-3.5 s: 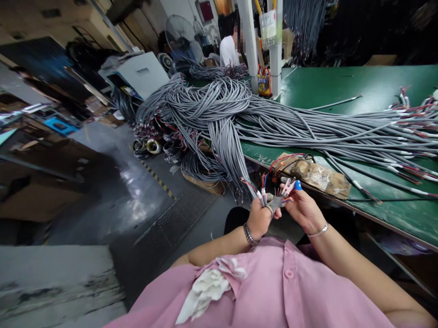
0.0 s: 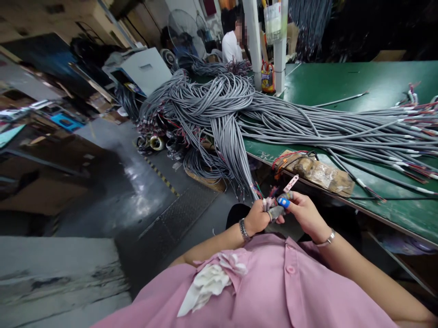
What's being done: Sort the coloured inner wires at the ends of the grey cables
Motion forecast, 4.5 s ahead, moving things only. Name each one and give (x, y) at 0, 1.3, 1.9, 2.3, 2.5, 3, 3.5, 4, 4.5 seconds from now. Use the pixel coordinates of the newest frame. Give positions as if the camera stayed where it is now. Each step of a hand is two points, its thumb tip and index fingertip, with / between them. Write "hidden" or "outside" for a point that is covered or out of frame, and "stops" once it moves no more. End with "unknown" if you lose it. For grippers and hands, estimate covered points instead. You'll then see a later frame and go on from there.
bunch of grey cables with coloured wire ends: (266, 203) (254, 195) (259, 197) (257, 197) (256, 196) (260, 200) (259, 200) (260, 200) (256, 198)
left hand: (284, 209)/(283, 217) (273, 196)/(275, 204) (279, 201)/(280, 210) (276, 199)/(278, 206) (275, 197)/(276, 204) (281, 204)/(279, 212) (279, 202)/(279, 211) (280, 202)/(279, 211) (276, 198)/(277, 204)

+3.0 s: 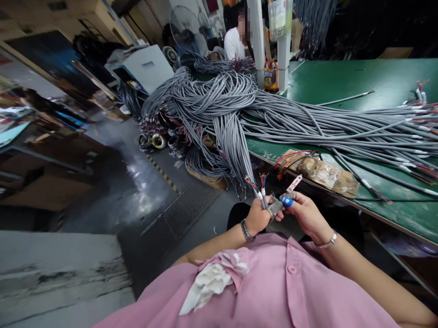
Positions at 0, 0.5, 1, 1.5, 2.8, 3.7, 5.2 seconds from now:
right hand: (284, 199)/(284, 202) (283, 198)/(283, 201) (284, 198)/(286, 201) (289, 203)/(288, 202) (307, 175)/(293, 181) (307, 177)/(291, 182) (308, 179)/(296, 181)

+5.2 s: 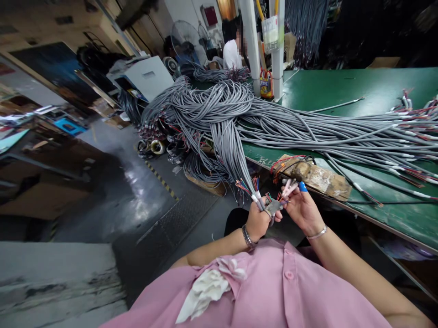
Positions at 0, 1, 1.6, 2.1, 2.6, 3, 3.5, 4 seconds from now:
right hand: (302, 184)/(290, 186) (286, 208)/(285, 208) (282, 205)/(284, 209) (303, 184)/(290, 192) (297, 182)/(289, 187) (299, 183)/(288, 189) (298, 182)/(285, 187) (303, 182)/(288, 187)

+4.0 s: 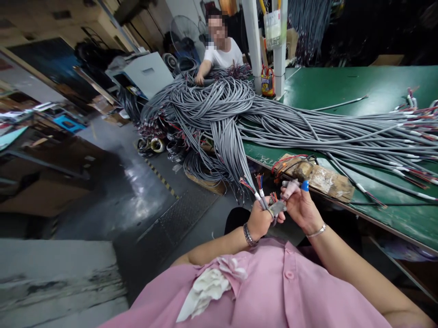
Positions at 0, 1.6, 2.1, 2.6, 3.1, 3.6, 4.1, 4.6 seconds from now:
bunch of grey cables with coloured wire ends: (261, 200) (257, 208) (254, 211) (264, 224) (255, 240) (234, 229) (254, 217) (252, 208)
single grey cable with coloured wire ends: hidden hidden hidden (281, 231) (276, 229) (288, 219) hidden hidden
left hand: (283, 204)/(282, 210) (279, 208)/(278, 216) (274, 211)/(277, 212) (282, 234)/(284, 230) (273, 240)/(280, 230) (246, 222)/(251, 214) (276, 217)/(281, 211) (271, 207)/(273, 212)
right hand: (306, 183)/(290, 187) (308, 187)/(298, 193) (304, 200)/(298, 201) (285, 244)/(280, 227) (286, 233)/(281, 225) (314, 220)/(307, 213) (274, 224)/(277, 219) (283, 210)/(280, 206)

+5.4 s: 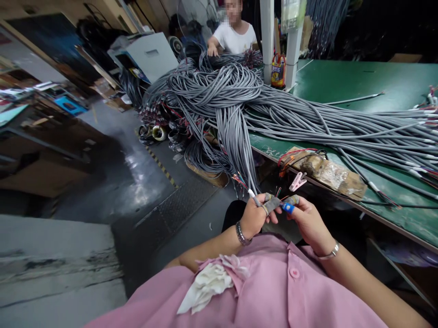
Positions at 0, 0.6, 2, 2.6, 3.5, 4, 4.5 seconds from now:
bunch of grey cables with coloured wire ends: (256, 199) (259, 201) (258, 201) (259, 202) (262, 192) (265, 190) (267, 190)
left hand: (278, 199)/(279, 207) (283, 204)/(279, 214) (281, 204)/(277, 213) (282, 206)/(277, 216) (288, 200)/(283, 207) (290, 199)/(285, 207) (292, 201)/(287, 208)
right hand: (284, 206)/(286, 209) (284, 199)/(284, 201) (287, 199)/(285, 199) (301, 190)/(302, 193) (310, 179)/(295, 185) (310, 175)/(295, 180) (311, 175)/(295, 181)

